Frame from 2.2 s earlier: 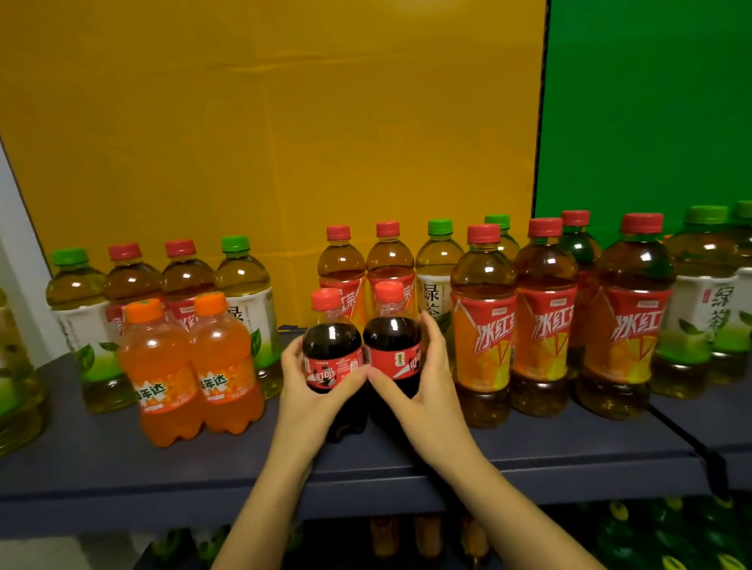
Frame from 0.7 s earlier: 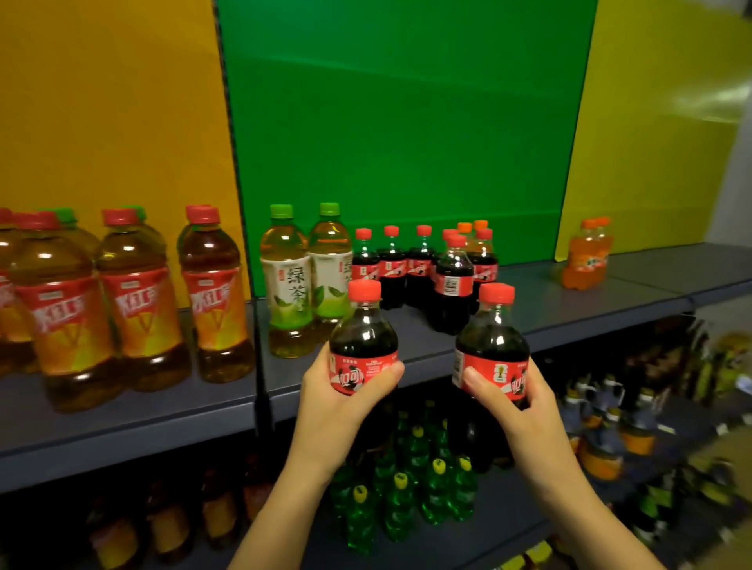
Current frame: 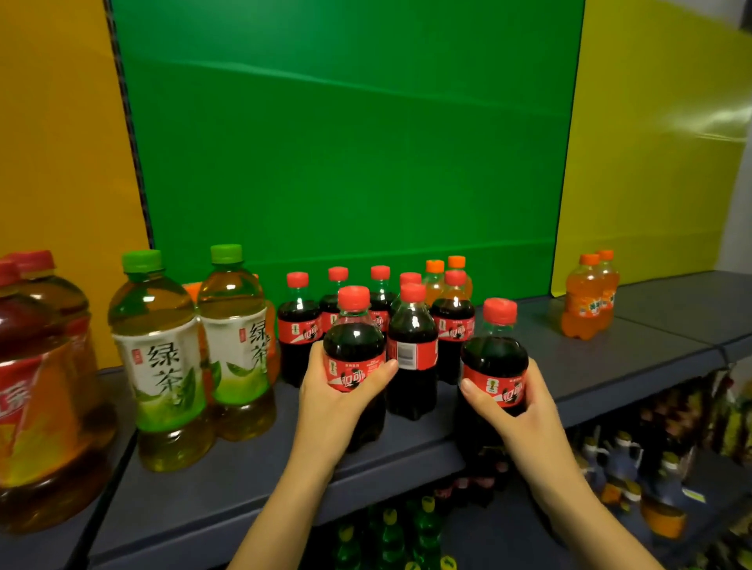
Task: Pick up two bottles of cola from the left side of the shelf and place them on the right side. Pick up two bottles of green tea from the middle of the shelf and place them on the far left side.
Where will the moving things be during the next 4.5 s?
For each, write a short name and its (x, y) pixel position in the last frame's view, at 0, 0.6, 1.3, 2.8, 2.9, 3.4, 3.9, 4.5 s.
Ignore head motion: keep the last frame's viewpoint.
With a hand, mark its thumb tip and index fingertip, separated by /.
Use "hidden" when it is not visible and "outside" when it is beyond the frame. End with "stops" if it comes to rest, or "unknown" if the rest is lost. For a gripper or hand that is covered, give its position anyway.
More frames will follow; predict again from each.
small cola bottle: (355, 367) (355, 354) (351, 349) stops
small cola bottle: (493, 378) (457, 342) (449, 341) stops
green tea bottle: (161, 362) (161, 362) (161, 362) (185, 409) (145, 430) hidden hidden hidden
green tea bottle: (236, 343) (236, 343) (236, 343) (289, 373) (282, 380) outside hidden hidden
left hand: (398, 369)/(366, 331) (391, 352)/(355, 323) (283, 384)/(281, 393) (248, 409)/(177, 368) (223, 424)/(137, 375) unknown
right hand: (464, 390)/(482, 341) (448, 340)/(461, 315) (457, 336)/(451, 301) (240, 401)/(251, 348) (236, 410)/(239, 353) outside unknown

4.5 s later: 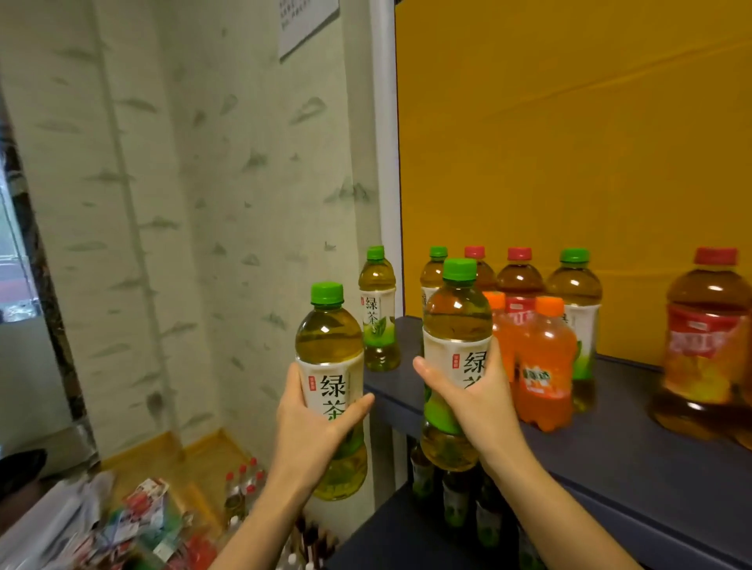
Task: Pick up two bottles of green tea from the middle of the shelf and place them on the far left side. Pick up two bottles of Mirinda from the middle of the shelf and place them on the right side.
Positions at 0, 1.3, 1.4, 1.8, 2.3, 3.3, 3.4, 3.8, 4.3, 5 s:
green tea bottle: (331, 388) (342, 303) (343, 303) (340, 303) (340, 303) hidden hidden hidden hidden hidden
green tea bottle: (456, 363) (414, 315) (414, 314) (411, 319) (411, 319) (411, 319) hidden hidden hidden hidden
orange Mirinda bottle: (498, 335) (498, 335) (498, 335) (498, 335) (490, 344) (564, 384) (620, 406) outside hidden hidden
orange Mirinda bottle: (545, 364) (545, 364) (545, 364) (545, 364) (543, 358) (692, 474) outside hidden hidden hidden
left hand: (376, 401)/(340, 366) (360, 315)/(346, 291) (356, 316)/(344, 288) (356, 330)/(357, 320) (502, 361)/(471, 304) (595, 388)/(592, 359) (666, 421)/(657, 384) unknown
right hand: (417, 363)/(450, 315) (376, 316)/(422, 293) (376, 318)/(428, 291) (411, 346)/(429, 319) (499, 355)/(557, 342) (620, 420)/(662, 424) (730, 471)/outside unknown

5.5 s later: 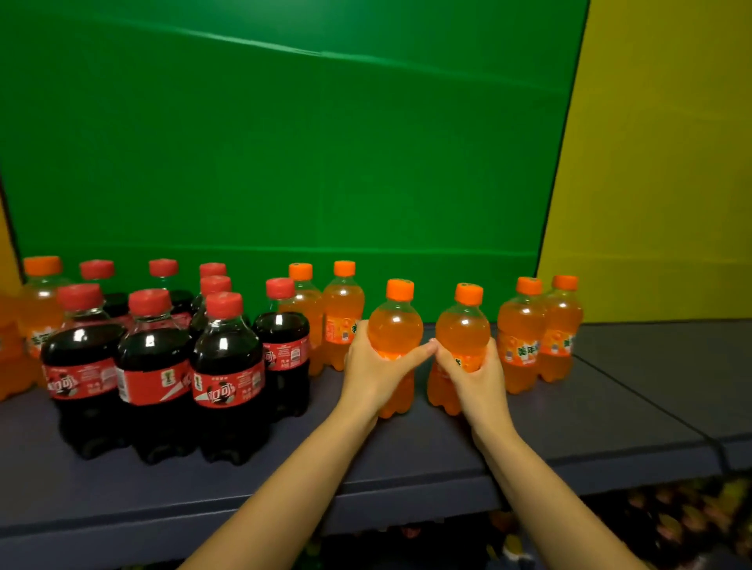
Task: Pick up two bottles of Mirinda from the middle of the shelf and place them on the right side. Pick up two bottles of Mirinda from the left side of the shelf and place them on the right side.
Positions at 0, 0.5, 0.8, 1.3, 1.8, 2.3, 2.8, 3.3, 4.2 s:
orange Mirinda bottle: (9, 347) (9, 347) (9, 347) (9, 347) outside outside outside outside (336, 386)
orange Mirinda bottle: (45, 313) (45, 313) (45, 313) (45, 313) (46, 321) (71, 315) (53, 321) outside (440, 386)
left hand: (438, 344)/(397, 320) (420, 358)/(377, 318) (325, 394)/(317, 378) outside (9, 358)/outside outside outside outside (390, 397)/(353, 347)
right hand: (430, 343)/(450, 329) (426, 355)/(475, 315) (424, 352)/(427, 322) outside outside/(51, 305) (9, 346)/(93, 310) outside/(66, 316) outside (389, 409)/(429, 357)

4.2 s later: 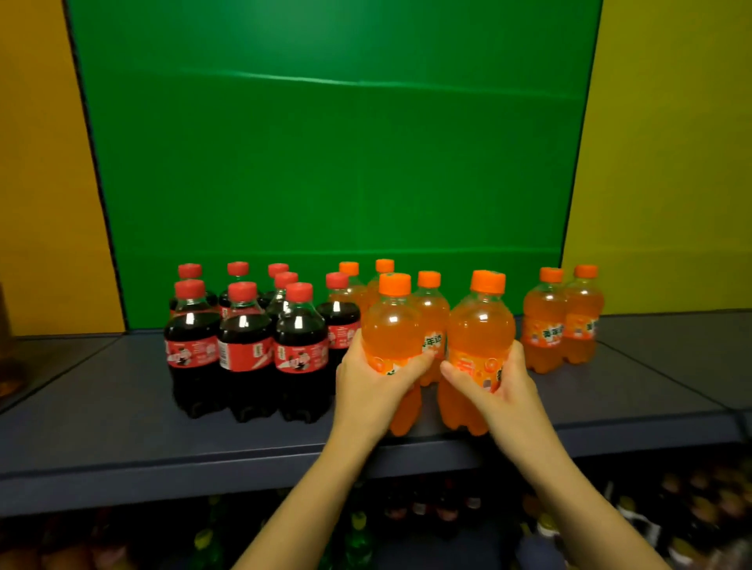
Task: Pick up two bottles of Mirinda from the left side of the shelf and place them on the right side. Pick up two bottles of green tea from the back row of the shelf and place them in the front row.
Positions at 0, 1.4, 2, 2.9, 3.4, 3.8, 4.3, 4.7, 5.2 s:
orange Mirinda bottle: (394, 353) (429, 333) hidden hidden hidden hidden hidden hidden hidden
orange Mirinda bottle: (478, 353) (483, 328) hidden hidden hidden hidden hidden hidden hidden
left hand: (440, 357)/(405, 323) (346, 378)/(329, 372) outside outside outside outside outside outside outside
right hand: (439, 367)/(468, 331) (445, 375)/(438, 341) outside outside outside outside outside outside outside

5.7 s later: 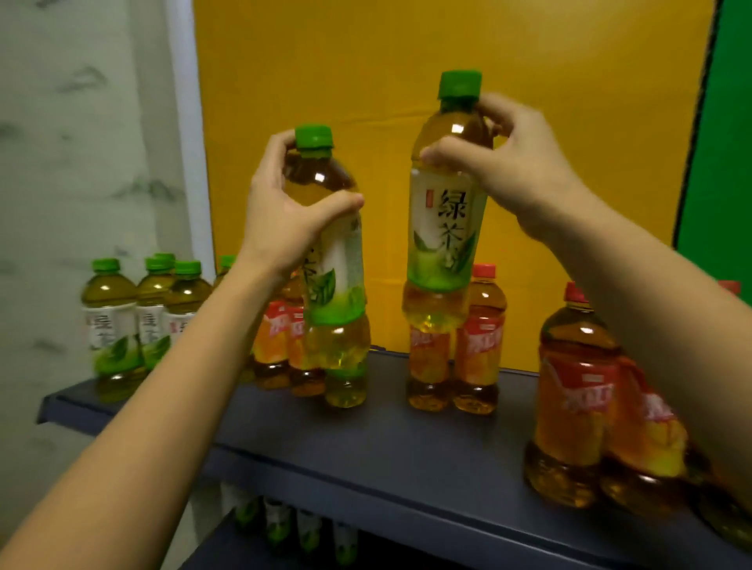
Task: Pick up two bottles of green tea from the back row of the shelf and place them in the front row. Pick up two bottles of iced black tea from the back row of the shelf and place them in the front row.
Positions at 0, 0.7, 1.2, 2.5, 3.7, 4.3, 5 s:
green tea bottle: (328, 249) (244, 357) (242, 348) stops
green tea bottle: (448, 202) (307, 355) (293, 348) stops
red-capped iced black tea bottle: (270, 335) (270, 335) (270, 335) (262, 294) (231, 113) (375, 308) (411, 359)
red-capped iced black tea bottle: (301, 341) (301, 341) (301, 341) (309, 295) (289, 117) (445, 323) (468, 370)
left hand: (359, 195)/(323, 146) (276, 318)/(247, 266) (272, 313)/(247, 267) (251, 295)/(275, 282) (240, 65)/(233, 40) (397, 257)/(379, 222) (431, 328)/(401, 280)
right hand: (420, 143)/(437, 102) (274, 312)/(317, 276) (263, 304)/(309, 268) (309, 295)/(313, 286) (258, 65)/(314, 31) (413, 270)/(455, 231) (437, 330)/(494, 294)

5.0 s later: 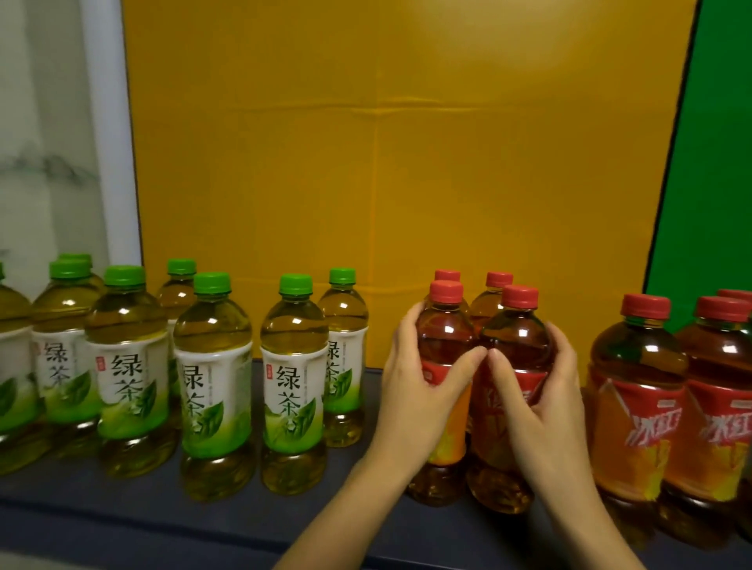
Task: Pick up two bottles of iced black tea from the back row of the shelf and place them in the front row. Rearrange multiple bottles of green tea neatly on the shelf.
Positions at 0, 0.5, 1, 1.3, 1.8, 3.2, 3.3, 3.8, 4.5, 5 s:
green tea bottle: (130, 371) (130, 371) (130, 371) (130, 371) (130, 371) (157, 382) (182, 381) (272, 386) stops
green tea bottle: (214, 385) (214, 385) (214, 385) (214, 385) (214, 385) (288, 390) (310, 391) (340, 394) stops
green tea bottle: (294, 383) (294, 383) (300, 363) (298, 353) (304, 348) (272, 329) stops
green tea bottle: (343, 356) (343, 356) (343, 354) (350, 355) (352, 356) (322, 302) stops
left hand: (485, 352)/(433, 294) (303, 435)/(255, 371) (308, 431)/(266, 373) (305, 413)/(267, 366) (309, 408)/(271, 362) (190, 447)/(166, 395) (214, 450)/(187, 396) (289, 454)/(267, 393) (143, 424)/(138, 392) (97, 416)/(31, 360)
right hand: (494, 355)/(543, 308) (383, 398)/(385, 351) (318, 402)/(361, 352) (327, 398)/(369, 355) (330, 402)/(367, 355) (223, 452)/(284, 390) (247, 452)/(303, 390) (284, 455)/(332, 389) (271, 482)/(347, 408) (130, 401)/(159, 344)

